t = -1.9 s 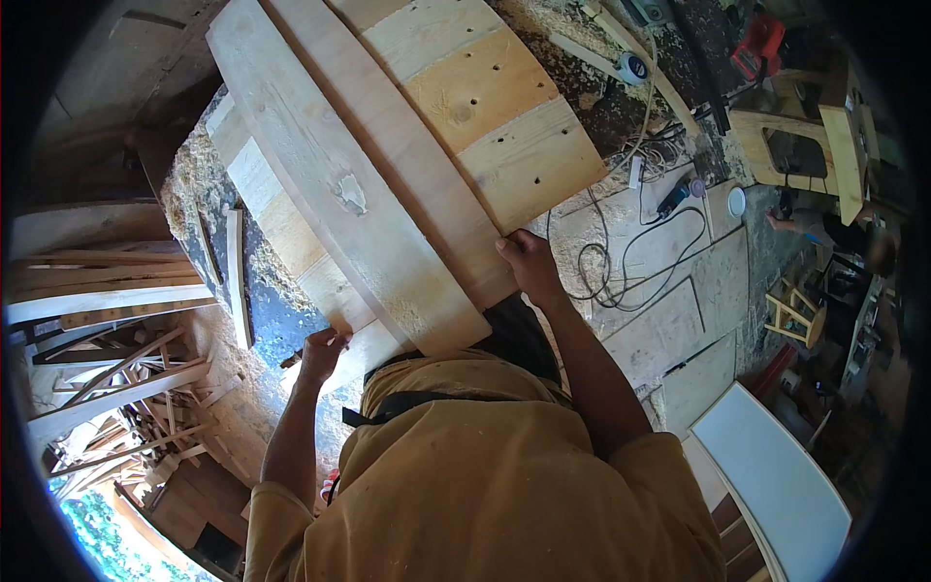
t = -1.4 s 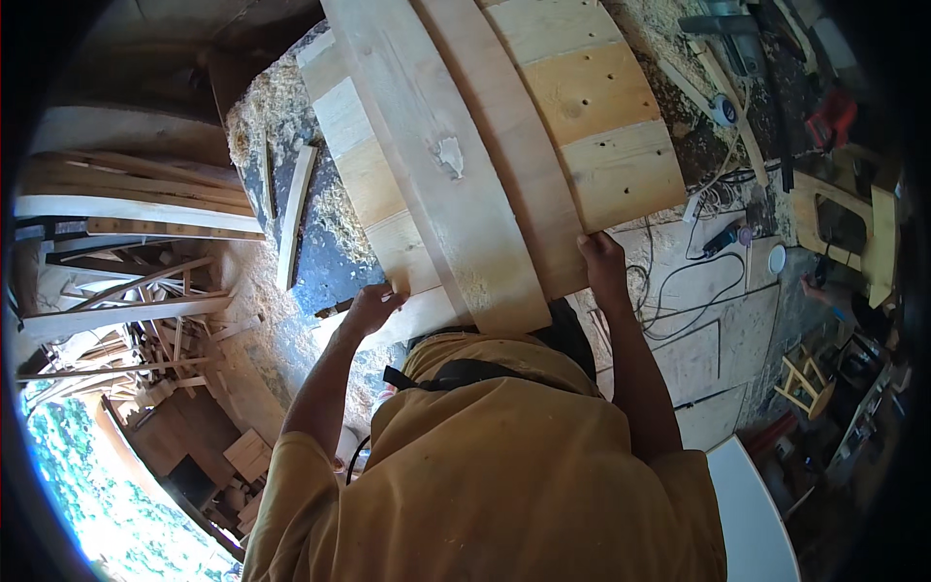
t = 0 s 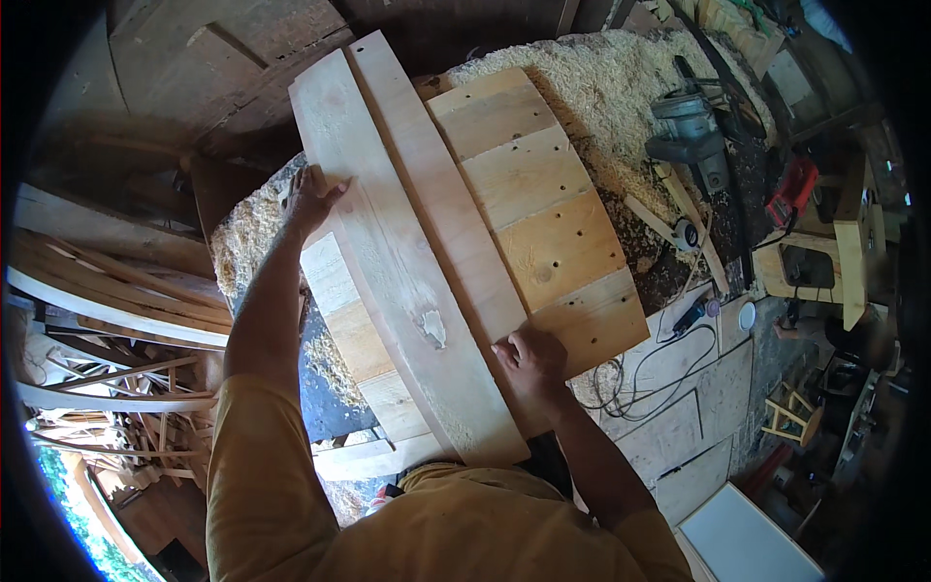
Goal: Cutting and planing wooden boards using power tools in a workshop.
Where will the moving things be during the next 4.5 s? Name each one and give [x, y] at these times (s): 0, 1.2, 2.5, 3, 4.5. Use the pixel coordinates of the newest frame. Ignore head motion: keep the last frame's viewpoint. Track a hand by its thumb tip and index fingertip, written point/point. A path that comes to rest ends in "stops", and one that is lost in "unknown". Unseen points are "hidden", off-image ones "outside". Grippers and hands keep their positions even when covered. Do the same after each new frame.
gray circular saw: [689, 131] [687, 132] [641, 480] [570, 452] [546, 444]
left hand: [346, 188]/[317, 169] [436, 283]/[395, 254] [442, 267]/[399, 236] stops
right hand: [498, 346]/[512, 348] [657, 162]/[652, 157] [633, 518]/[650, 504] [561, 519]/[583, 494] [532, 504]/[546, 489]

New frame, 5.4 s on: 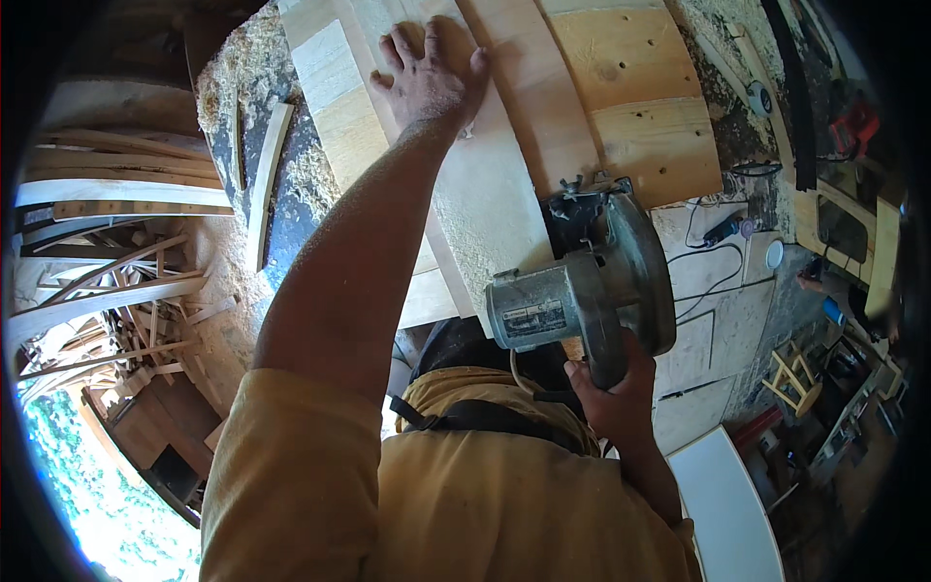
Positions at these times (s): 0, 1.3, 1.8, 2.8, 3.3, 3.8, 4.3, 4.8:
gray circular saw: [589, 284] [587, 255] [585, 245] [573, 207] [571, 195] [567, 182] [582, 181] [580, 170]
left hand: [482, 56]/[430, 19] [479, 59]/[427, 25] [481, 58]/[427, 24] [477, 59]/[431, 27] [476, 59]/[433, 28] [472, 60]/[431, 30] [456, 52]/[422, 27] [430, 44]/[403, 21]
right hand: [571, 366]/[589, 340] [559, 336]/[579, 308] [554, 325]/[575, 300] [548, 290]/[570, 259] [546, 276]/[567, 244] [542, 259]/[564, 230] [520, 246]/[540, 216] [509, 225]/[520, 197]

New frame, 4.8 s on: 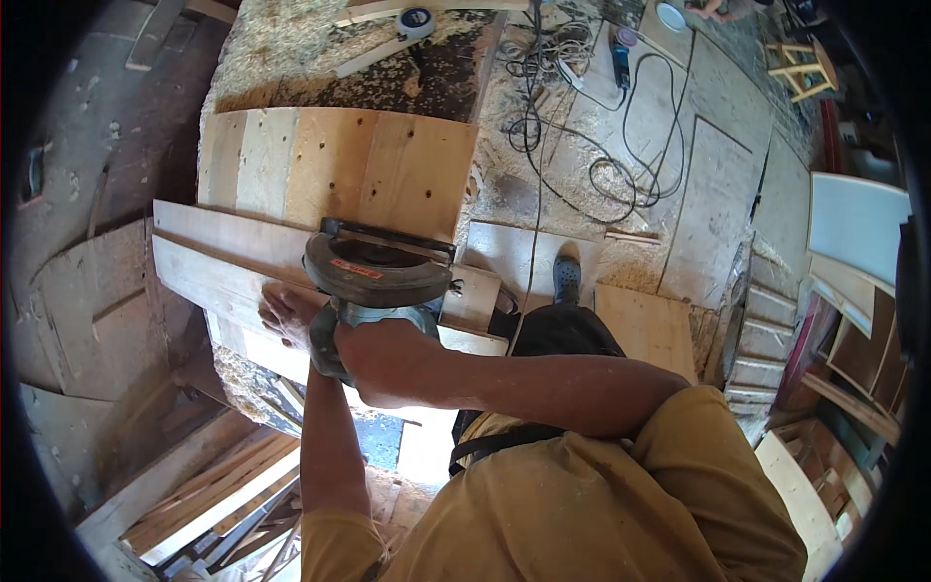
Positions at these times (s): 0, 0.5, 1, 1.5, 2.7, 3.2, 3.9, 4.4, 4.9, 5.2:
gray circular saw: [375, 291] [366, 288] [355, 294] [334, 298] [301, 298] [294, 298] [286, 283] [269, 283] [262, 286] [254, 287]
left hand: [286, 288]/[266, 288] [300, 292]/[269, 287] [294, 295]/[272, 285] [300, 289]/[277, 278] [297, 299]/[269, 293] [419, 344]/[369, 347] [410, 320]/[355, 330] stops
right hand: [371, 372]/[364, 350] [354, 373]/[350, 356] [371, 360]/[365, 328] [362, 349]/[356, 316] [319, 323]/[318, 299] [309, 318]/[320, 299] [301, 309]/[302, 289] [280, 302]/[297, 287] [266, 299]/[280, 294] [260, 297]/[271, 292]

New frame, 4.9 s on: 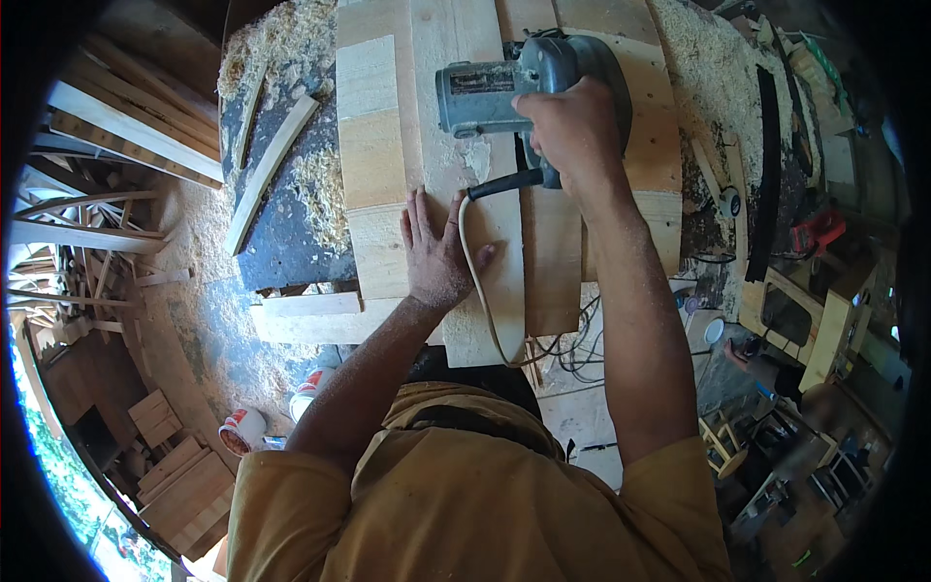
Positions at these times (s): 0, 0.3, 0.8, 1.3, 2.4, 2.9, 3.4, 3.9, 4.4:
gray circular saw: [541, 95] [540, 85] [536, 77] [530, 71] [523, 28] [519, 10] outside outside outside
right hand: [519, 98]/[532, 120] [523, 90]/[535, 108] [517, 71]/[526, 84] [520, 73]/[531, 84] [519, 31]/[529, 44] [515, 11]/[524, 24] outside outside outside

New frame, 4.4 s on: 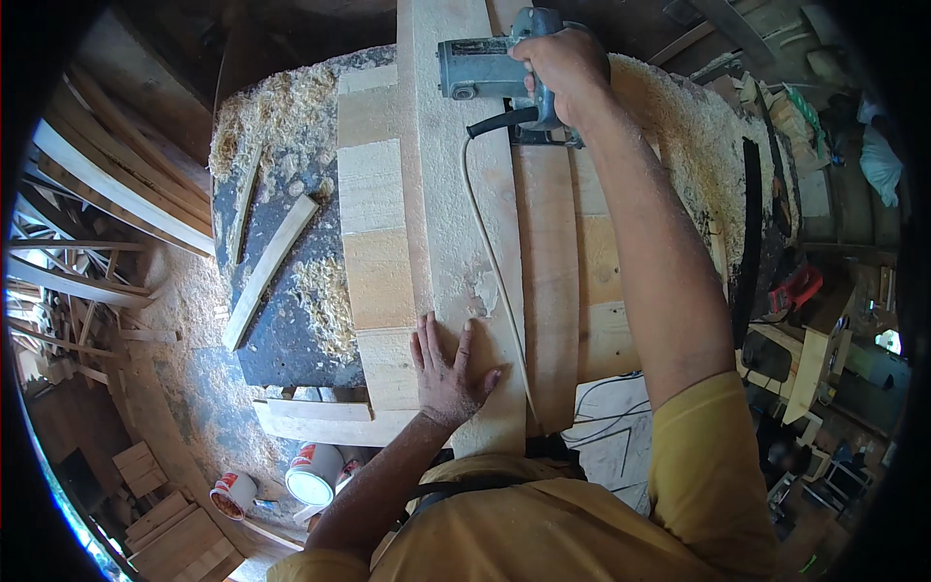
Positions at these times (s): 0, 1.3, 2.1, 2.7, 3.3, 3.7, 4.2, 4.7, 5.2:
long wooden saw guide with crosspiece: [486, 211] [486, 211] [378, 224] [364, 224] [364, 224] [364, 224] [364, 224] [364, 224] [383, 246]
gray circular saw: [524, 67] [690, 181] [726, 452] [785, 334] [761, 190] [749, 179] [733, 181] [728, 187] [721, 204]
striped plywood panel: [480, 269] [480, 269] [480, 269] [480, 269] [480, 269] [480, 269] [480, 269] [480, 269] [502, 281]
left hand: [497, 371]/[471, 322] [506, 349]/[468, 300] [394, 366]/[350, 341] [476, 400]/[442, 380] [579, 240]/[544, 191] [607, 132]/[589, 99] [590, 420]/[574, 383] [458, 470]/[460, 464] [374, 450]/[381, 437]
right hand: [516, 53]/[522, 59] [703, 213]/[712, 200] [733, 467]/[746, 445] [798, 351]/[806, 322] [759, 195]/[751, 170] [723, 221]/[717, 204] [704, 225]/[695, 205] [699, 234]/[693, 222] [573, 367]/[569, 359]

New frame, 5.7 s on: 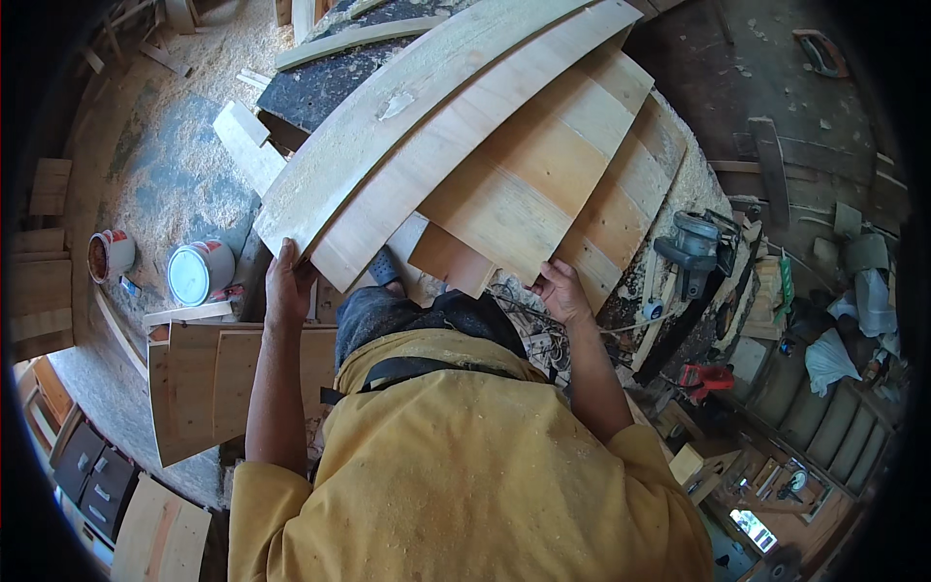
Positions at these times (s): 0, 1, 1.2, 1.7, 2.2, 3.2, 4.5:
long wooden saw guide with crosspiece: [436, 102] [501, 95] [511, 68] outside hidden outside outside
striped plywood panel: [524, 163] [610, 146] [610, 146] [610, 146] [610, 146] [512, 129] [427, 103]
left hand: [288, 243]/[299, 237] [394, 293]/[412, 294] [382, 302]/[394, 287] outside unknown
right hand: [544, 267]/[532, 257] [496, 226]/[485, 207] [496, 243]/[492, 212] [609, 122]/[601, 90] [616, 110]/[628, 96] [542, 227]/[544, 233] [669, 155]/[651, 106]

